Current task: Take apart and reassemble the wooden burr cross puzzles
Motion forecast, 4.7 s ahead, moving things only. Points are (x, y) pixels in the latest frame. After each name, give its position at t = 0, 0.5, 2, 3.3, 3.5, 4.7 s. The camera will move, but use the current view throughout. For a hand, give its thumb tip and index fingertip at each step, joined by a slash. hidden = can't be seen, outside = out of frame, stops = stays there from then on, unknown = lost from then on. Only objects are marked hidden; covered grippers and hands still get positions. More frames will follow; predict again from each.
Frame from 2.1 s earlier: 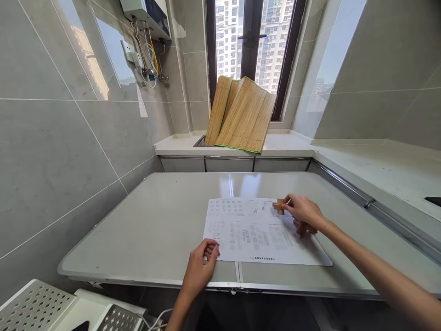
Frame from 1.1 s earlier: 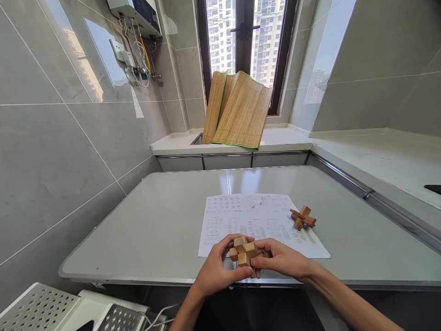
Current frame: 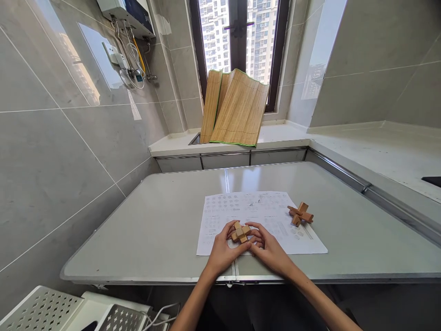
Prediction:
right hand: (247, 242)/(244, 226) (249, 235)/(245, 231) (248, 238)/(247, 237) (254, 232)/(256, 232) (254, 233)/(254, 236) (257, 232)/(253, 236)

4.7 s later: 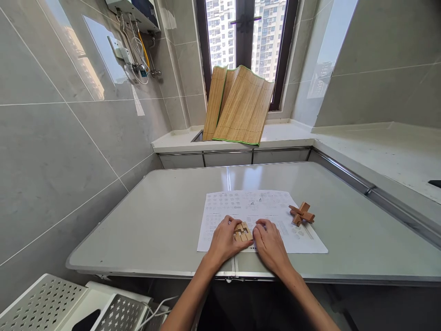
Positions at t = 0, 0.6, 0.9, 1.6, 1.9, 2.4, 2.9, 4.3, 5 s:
light wooden burr puzzle: (242, 233) (214, 202) (213, 202) stops
brown notched wooden puzzle piece: (301, 214) (301, 214) (301, 214) (301, 214) (301, 214) (301, 214) (301, 214) (296, 212) (260, 231)
brown notched wooden puzzle piece: (306, 216) (306, 216) (306, 216) (306, 216) (306, 216) (306, 216) (306, 216) (300, 213) (255, 230)
brown slotted wooden puzzle piece: (300, 216) (300, 216) (300, 216) (300, 216) (300, 216) (300, 216) (300, 216) (296, 214) (260, 234)
left hand: (251, 242)/(244, 224) (222, 205)/(213, 198) (221, 208)/(206, 196) (212, 236)/(208, 244) (209, 237)/(207, 244) (207, 239)/(205, 246) (207, 240)/(205, 246) (208, 240)/(206, 245) (245, 254)/(235, 229)
right hand: (258, 230)/(253, 233) (258, 226)/(254, 231) (257, 225)/(254, 231) (255, 230)/(255, 235) (255, 230)/(254, 236) (253, 231)/(253, 237) (253, 232)/(253, 237) (307, 212)/(310, 222) (274, 235)/(274, 244)

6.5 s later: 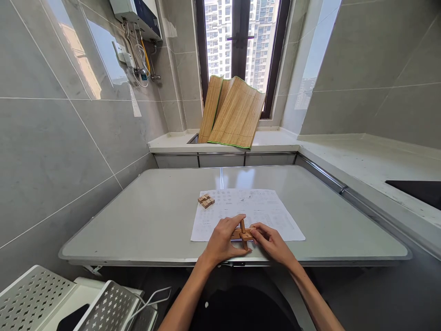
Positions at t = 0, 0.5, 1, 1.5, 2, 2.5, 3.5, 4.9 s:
brown notched wooden puzzle piece: (244, 235) (246, 227) (245, 228) (242, 228) (243, 232) (244, 233) (242, 233) (236, 225)
brown notched wooden puzzle piece: (239, 234) (240, 229) (241, 230) (239, 230) (244, 232) (244, 230) (247, 228) (252, 216)
brown slotted wooden puzzle piece: (243, 232) (247, 233) (246, 233) (244, 232) (246, 232) (248, 235) (251, 235) (257, 217)
left hand: (251, 251)/(248, 217) (250, 248)/(240, 211) (249, 248)/(242, 213) (247, 246)/(242, 214) (247, 249)/(246, 219) (255, 248)/(246, 220) (257, 249)/(249, 223) (234, 220)/(235, 217)
right hand: (252, 229)/(248, 234) (255, 228)/(250, 226) (252, 230)/(250, 229) (254, 229)/(252, 223) (253, 230)/(255, 239) (255, 227)/(252, 234) (256, 225)/(257, 239) (265, 218)/(265, 232)

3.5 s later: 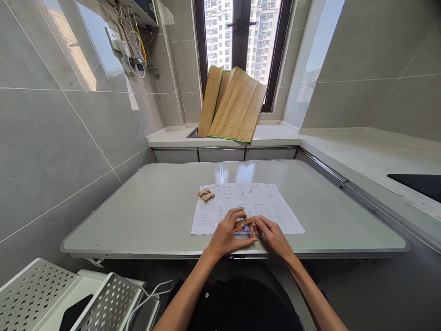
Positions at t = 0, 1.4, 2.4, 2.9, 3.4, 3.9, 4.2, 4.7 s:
brown notched wooden puzzle piece: (242, 226) (235, 219) (207, 208) (209, 207) (203, 211) stops
brown notched wooden puzzle piece: (247, 222) (252, 210) (248, 214) (246, 215) (241, 222) (230, 220) (222, 219) (221, 220)
brown slotted wooden puzzle piece: (251, 228) (257, 210) (252, 215) (250, 216) (245, 223) (236, 222) stops
left hand: (256, 242)/(249, 217) (234, 214)/(235, 211) (210, 207)/(209, 206) (218, 209)/(217, 208) (236, 218)/(235, 229) (224, 216)/(225, 225) (215, 216)/(216, 225) (214, 218)/(217, 227)
right hand: (256, 218)/(257, 232) (265, 212)/(265, 225) (261, 214)/(260, 227) (259, 215)/(260, 228) (255, 220)/(243, 216) (242, 219)/(235, 216) (233, 218)/(229, 214) (233, 219)/(228, 216)

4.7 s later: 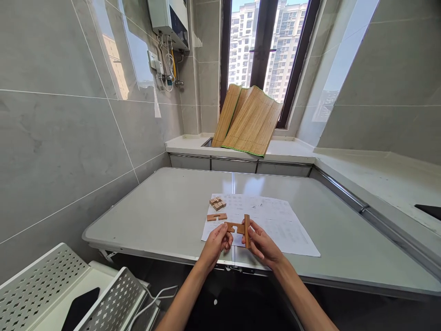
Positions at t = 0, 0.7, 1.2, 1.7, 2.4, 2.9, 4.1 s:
brown notched wooden puzzle piece: (235, 227) (236, 227) (219, 224) (217, 227) (217, 228) (216, 229) (214, 225)
brown slotted wooden puzzle piece: (247, 231) (249, 232) (250, 228) (224, 220) (216, 222) (217, 223) (212, 219)
left hand: (229, 224)/(229, 233) (228, 222)/(229, 233) (212, 218)/(212, 229) (208, 223)/(206, 239) (212, 225)/(204, 234) (219, 232)/(214, 224) (199, 232)/(193, 235)
right hand: (247, 227)/(241, 224) (250, 230)/(240, 226) (251, 225)/(247, 227) (228, 221)/(229, 223) (219, 220)/(217, 219) (226, 227)/(221, 220) (282, 240)/(279, 239)

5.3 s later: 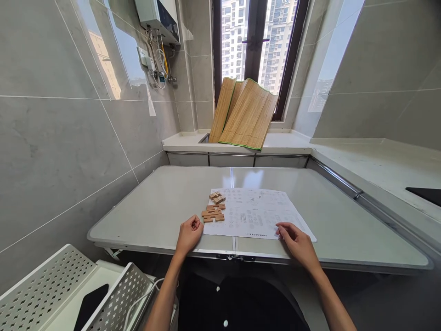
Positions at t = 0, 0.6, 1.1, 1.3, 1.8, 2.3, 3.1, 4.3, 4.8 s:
light wooden burr puzzle: (217, 198) (217, 198) (217, 198) (217, 198) (217, 198) (217, 198) (218, 195) (259, 232) (255, 234)
left hand: (200, 226)/(195, 229) (200, 225)/(194, 228) (199, 223)/(194, 227) (199, 223)/(194, 227) (200, 223)/(194, 227) (199, 223)/(194, 228) (223, 197)/(219, 192) (268, 244)/(262, 222) (257, 245)/(251, 224)
right hand: (279, 227)/(276, 227) (279, 227)/(275, 227) (279, 225)/(275, 227) (278, 225)/(274, 227) (279, 226)/(275, 226) (279, 226)/(276, 226) (279, 225)/(275, 226) (277, 227)/(273, 227) (266, 239)/(264, 224)

